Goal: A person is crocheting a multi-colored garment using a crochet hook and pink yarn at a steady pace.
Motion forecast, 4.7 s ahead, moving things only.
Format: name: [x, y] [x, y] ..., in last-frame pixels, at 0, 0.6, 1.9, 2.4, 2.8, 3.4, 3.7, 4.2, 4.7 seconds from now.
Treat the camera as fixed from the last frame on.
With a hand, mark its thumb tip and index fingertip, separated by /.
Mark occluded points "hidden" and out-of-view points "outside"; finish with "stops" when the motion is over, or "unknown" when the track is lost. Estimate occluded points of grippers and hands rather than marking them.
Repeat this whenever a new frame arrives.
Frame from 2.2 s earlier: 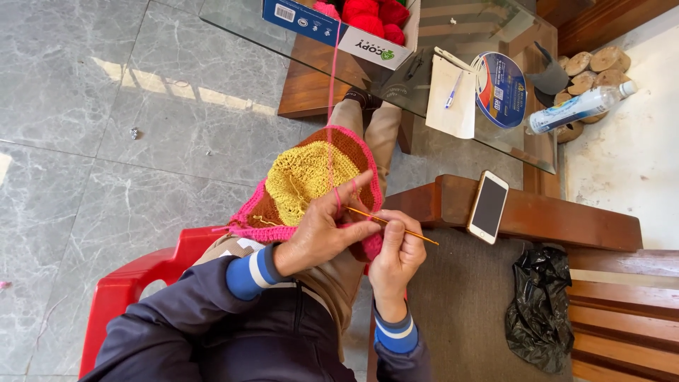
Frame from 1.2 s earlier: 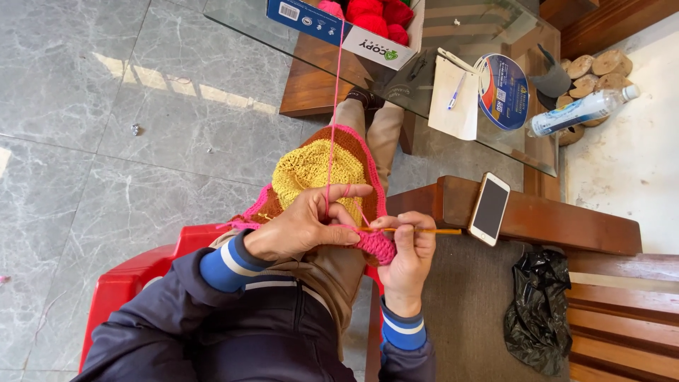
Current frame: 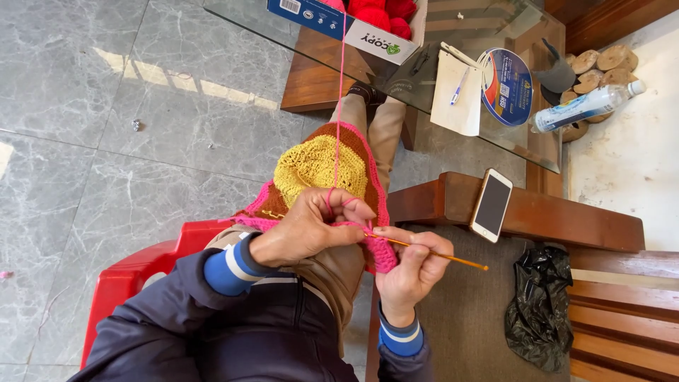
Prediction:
orange crochet hook: [426, 251] [454, 299] [399, 255] [400, 263] [425, 254] [411, 243] [395, 238] [405, 257] [429, 274]
yellow, brown and pink crochet piece: [320, 187] [336, 217] [311, 202] [309, 200] [313, 199] [310, 200] [308, 199] [308, 198] [318, 195]
left hand: [367, 233]/[372, 218] [344, 267]/[336, 281] [381, 247]/[378, 169] [383, 250]/[375, 174] [367, 247]/[379, 181] [379, 247]/[384, 188] [375, 224]/[371, 166] [369, 235]/[380, 197] [348, 243]/[363, 220]
right hand: [421, 248]/[417, 241] [447, 298]/[431, 298] [385, 241]/[392, 237] [390, 251]/[395, 245] [422, 249]/[413, 237] [397, 232]/[395, 229] [387, 237]/[383, 226] [404, 260]/[403, 250] [433, 275]/[426, 266]

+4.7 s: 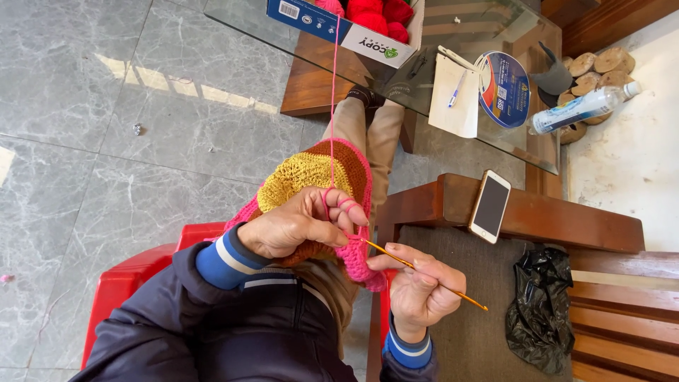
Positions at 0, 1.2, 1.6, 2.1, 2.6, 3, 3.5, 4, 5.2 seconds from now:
orange crochet hook: [425, 274] [425, 236] [421, 239] [390, 250] [417, 240] [380, 265] [424, 263] [422, 254] [412, 269]
yellow, brown and pink crochet piece: [315, 196] [326, 202] [326, 213] [312, 200] [313, 198] [310, 197] [312, 196] [324, 201] [314, 196]
left hand: [346, 243]/[361, 221] [345, 219]/[342, 214] [319, 206]/[318, 225] [362, 248]/[365, 177] [355, 236]/[369, 202] [363, 236]/[366, 186] [360, 235]/[362, 223] [348, 224]/[337, 216] [362, 230]/[369, 180]
right hand: [429, 275]/[423, 266] [435, 230]/[420, 233] [433, 232]/[419, 238] [382, 240]/[385, 236] [438, 238]/[417, 237] [373, 263]/[378, 257] [440, 263]/[427, 256] [437, 249]/[421, 249] [415, 275]/[414, 259]

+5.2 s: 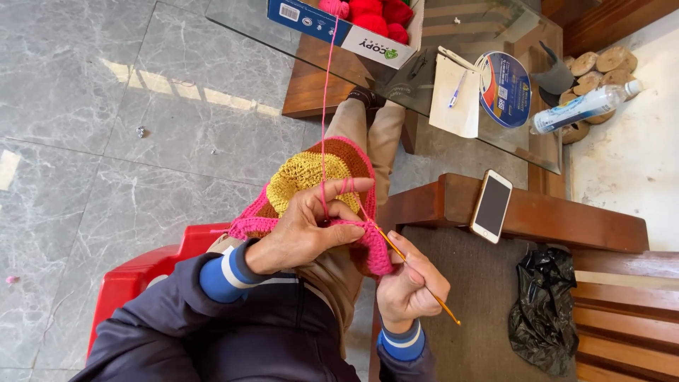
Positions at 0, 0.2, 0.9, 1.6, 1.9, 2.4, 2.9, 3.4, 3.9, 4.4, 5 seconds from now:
orange crochet hook: [414, 270] [427, 267] [392, 263] [420, 273] [425, 276] [406, 247] [416, 233] [410, 238] [424, 238] [422, 241] [430, 236]
left hand: [364, 231]/[370, 181] [360, 223]/[370, 195] [370, 246]/[386, 196] [358, 241]/[371, 212] [362, 248]/[380, 214] [379, 247]/[382, 229] [377, 242]/[378, 228] [378, 264]/[382, 189] [365, 252]/[378, 199] [363, 247]/[374, 213] [374, 241]/[383, 207]
right hand: [417, 275]/[415, 259] [434, 272]/[427, 259] [389, 269]/[391, 255] [422, 278]/[418, 262] [427, 279]/[423, 263] [415, 249]/[404, 246] [425, 228]/[409, 231] [425, 237]/[409, 237] [441, 238]/[424, 236] [441, 238]/[424, 240] [444, 234]/[428, 231]

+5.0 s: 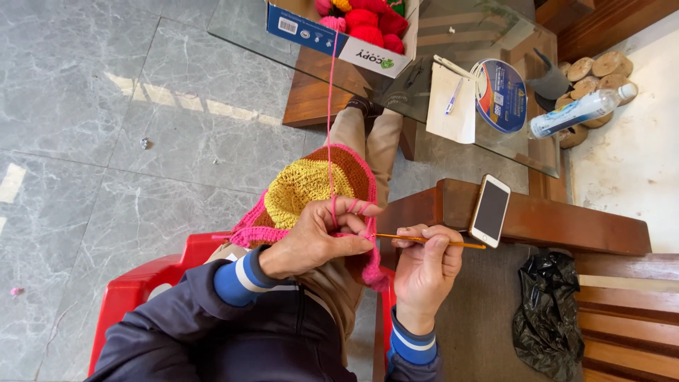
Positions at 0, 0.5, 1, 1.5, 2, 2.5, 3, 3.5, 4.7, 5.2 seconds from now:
orange crochet hook: [428, 240] [399, 233] [396, 240] [404, 232] [404, 235] [391, 256] [386, 261] [409, 258] [410, 269] [401, 277]
left hand: [372, 246]/[381, 212] [372, 240]/[373, 211] [369, 242]/[367, 215] [371, 238]/[365, 211] [370, 232]/[363, 206] [366, 225]/[370, 218] [353, 234]/[336, 226] [345, 199]/[343, 213] [357, 261]/[363, 178] [350, 250]/[369, 185]
right hand: [441, 237]/[426, 235] [407, 230]/[395, 226] [394, 240]/[386, 229] [410, 232]/[408, 227] [411, 238]/[411, 228] [398, 249]/[388, 253] [384, 263]/[384, 257] [413, 262]/[412, 249] [408, 275]/[409, 262] [403, 283]/[399, 271]

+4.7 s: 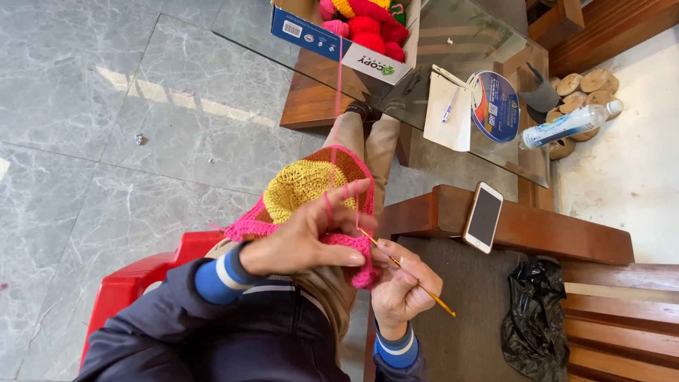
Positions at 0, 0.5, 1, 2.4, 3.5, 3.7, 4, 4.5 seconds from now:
orange crochet hook: [408, 272] [400, 279] [389, 294] [412, 281] [397, 240] [389, 251] [423, 249] [412, 237]
left hand: [358, 262]/[366, 181] [353, 251]/[371, 188] [340, 250]/[374, 202] [345, 247]/[375, 206] [364, 247]/[363, 183] [375, 253]/[375, 190] [368, 242]/[376, 230] [346, 266]/[374, 197]
right hand: [407, 277]/[408, 265] [402, 284]/[399, 273] [385, 298]/[385, 289] [415, 284]/[411, 266] [397, 233]/[388, 229] [383, 243]/[383, 229] [439, 254]/[426, 246] [437, 238]/[421, 234]

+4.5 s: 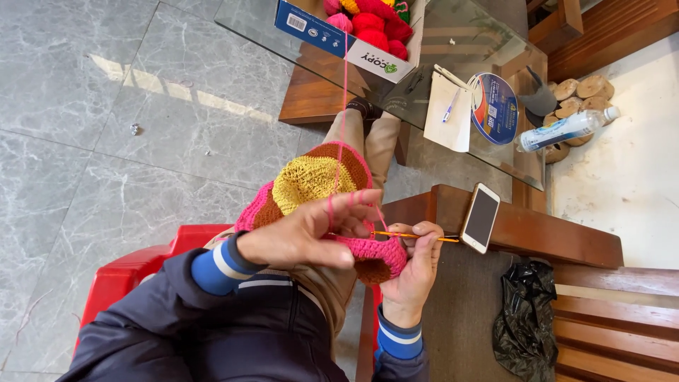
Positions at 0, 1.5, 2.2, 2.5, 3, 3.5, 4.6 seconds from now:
orange crochet hook: [414, 236] [396, 248] [410, 252] [395, 259] [418, 276] [409, 257] [417, 274]
left hand: [351, 263]/[379, 195] [371, 244]/[381, 221] [355, 252]/[376, 183] [381, 247]/[365, 172] [364, 241]/[370, 178] [375, 246]/[372, 179] [356, 243]/[381, 211]
right hand: [438, 237]/[423, 233] [400, 245]/[389, 241] [426, 249]/[411, 249] [393, 257]/[391, 243] [420, 280]/[418, 266] [412, 255]/[406, 245] [419, 281]/[409, 261]

